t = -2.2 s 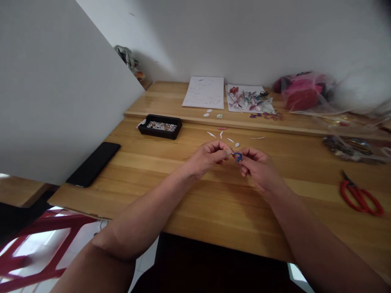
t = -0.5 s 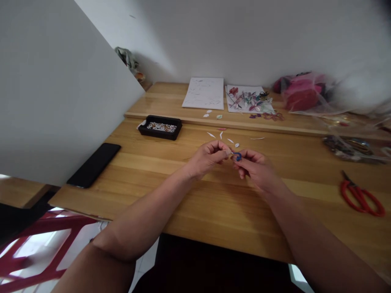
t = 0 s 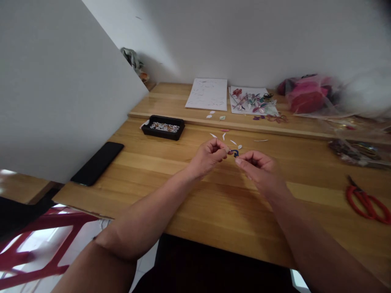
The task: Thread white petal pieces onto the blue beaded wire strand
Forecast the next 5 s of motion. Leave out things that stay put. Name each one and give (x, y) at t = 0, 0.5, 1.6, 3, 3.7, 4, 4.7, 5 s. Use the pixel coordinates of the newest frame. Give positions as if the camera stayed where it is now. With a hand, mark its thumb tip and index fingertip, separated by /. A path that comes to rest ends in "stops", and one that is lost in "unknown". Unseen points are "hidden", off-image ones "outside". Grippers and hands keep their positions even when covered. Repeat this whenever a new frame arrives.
blue beaded wire strand: (235, 152) (240, 162) (240, 164) (236, 159) (242, 166) (242, 168) (236, 154) (234, 154)
left hand: (231, 149)/(226, 151) (238, 158)/(230, 158) (238, 159)/(231, 159) (235, 156)/(229, 157) (239, 160)/(233, 161) (240, 163)/(233, 162) (233, 150)/(226, 152) (231, 151)/(225, 152)
right hand: (234, 160)/(239, 165) (241, 155)/(241, 158) (241, 156)/(241, 159) (242, 159)/(240, 161) (241, 154)/(242, 157) (241, 155)/(242, 158) (229, 163)/(235, 168) (229, 166)/(232, 171)

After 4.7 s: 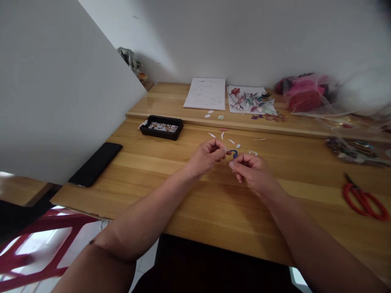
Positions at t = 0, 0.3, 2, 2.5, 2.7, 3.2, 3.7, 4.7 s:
blue beaded wire strand: (234, 153) (232, 153) (221, 145) (222, 144) (222, 144) (221, 145) (221, 142) (232, 149)
left hand: (231, 149)/(224, 151) (230, 150)/(223, 152) (219, 139)/(215, 144) (220, 139)/(216, 144) (219, 141)/(216, 148) (220, 141)/(216, 145) (216, 140)/(214, 144) (229, 146)/(225, 148)

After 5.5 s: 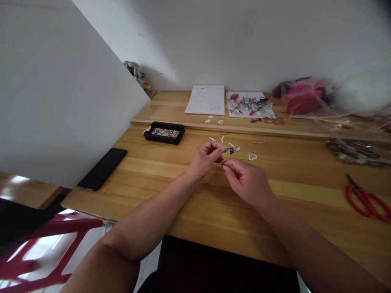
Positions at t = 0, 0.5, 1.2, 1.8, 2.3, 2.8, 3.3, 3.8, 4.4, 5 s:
blue beaded wire strand: (230, 150) (232, 154) (237, 168) (234, 154) (233, 162) (236, 160) (231, 156) (240, 165) (232, 160) (236, 156)
left hand: (226, 147)/(221, 150) (228, 150)/(224, 153) (236, 165)/(229, 164) (229, 151)/(225, 154) (233, 158)/(227, 159) (232, 155)/(227, 158) (229, 152)/(224, 154) (236, 160)/(231, 162) (232, 157)/(227, 158) (231, 152)/(227, 154)
right hand: (227, 168)/(222, 167) (229, 167)/(224, 168) (239, 154)/(239, 162) (229, 159)/(234, 163) (234, 158)/(236, 164) (232, 158)/(234, 162) (230, 164)/(232, 170) (234, 156)/(237, 160) (231, 164)/(234, 171) (231, 159)/(236, 164)

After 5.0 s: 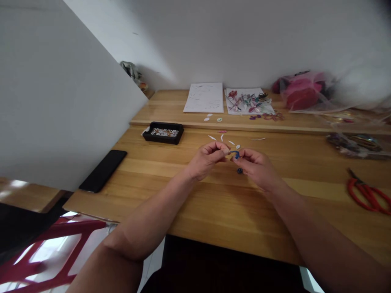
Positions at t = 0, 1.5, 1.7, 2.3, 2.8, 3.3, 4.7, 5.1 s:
blue beaded wire strand: (236, 154) (232, 153) (232, 154) (231, 155) (239, 164) (230, 149) (232, 152) (241, 165)
left hand: (230, 150)/(226, 152) (228, 149)/(224, 151) (230, 151)/(225, 153) (230, 152)/(224, 154) (237, 159)/(231, 161) (226, 146)/(222, 149) (227, 149)/(224, 152) (237, 159)/(232, 161)
right hand: (231, 157)/(236, 162) (227, 162)/(229, 167) (228, 167)/(226, 171) (228, 167)/(225, 169) (238, 150)/(238, 152) (225, 165)/(228, 169) (227, 165)/(228, 169) (236, 151)/(241, 155)

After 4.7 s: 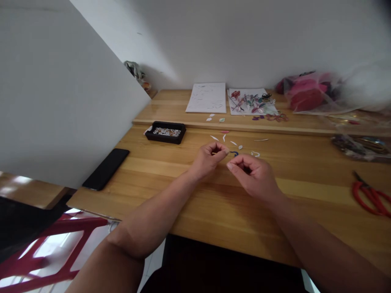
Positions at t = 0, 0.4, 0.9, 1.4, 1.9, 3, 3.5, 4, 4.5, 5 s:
blue beaded wire strand: (235, 153) (243, 166) (233, 149) (244, 167) (237, 150) (238, 152) (237, 159) (242, 157) (235, 150) (239, 167)
left hand: (230, 150)/(226, 152) (240, 160)/(235, 162) (227, 145)/(224, 149) (240, 160)/(235, 163) (230, 147)/(226, 151) (233, 149)/(228, 152) (234, 154)/(228, 157) (236, 153)/(232, 156) (229, 146)/(224, 149) (237, 160)/(233, 161)
right hand: (230, 165)/(231, 170) (239, 152)/(244, 155) (226, 163)/(232, 169) (240, 152)/(243, 156) (229, 160)/(236, 164) (232, 159)/(238, 162) (239, 155)/(242, 160) (237, 156)/(241, 158) (227, 162)/(233, 168) (235, 157)/(239, 164)

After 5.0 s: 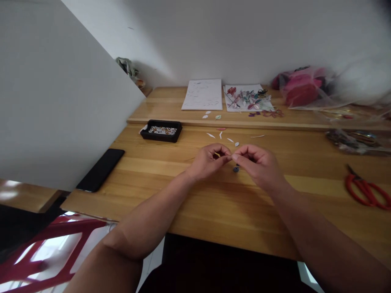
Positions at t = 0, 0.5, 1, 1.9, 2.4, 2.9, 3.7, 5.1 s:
blue beaded wire strand: (236, 164) (238, 157) (233, 149) (232, 153) (232, 154) (233, 153) (233, 152) (234, 157)
left hand: (234, 157)/(230, 158) (233, 152)/(229, 154) (229, 146)/(223, 149) (229, 148)/(225, 151) (232, 150)/(226, 153) (232, 149)/(226, 152) (233, 149)/(228, 152) (233, 154)/(229, 155)

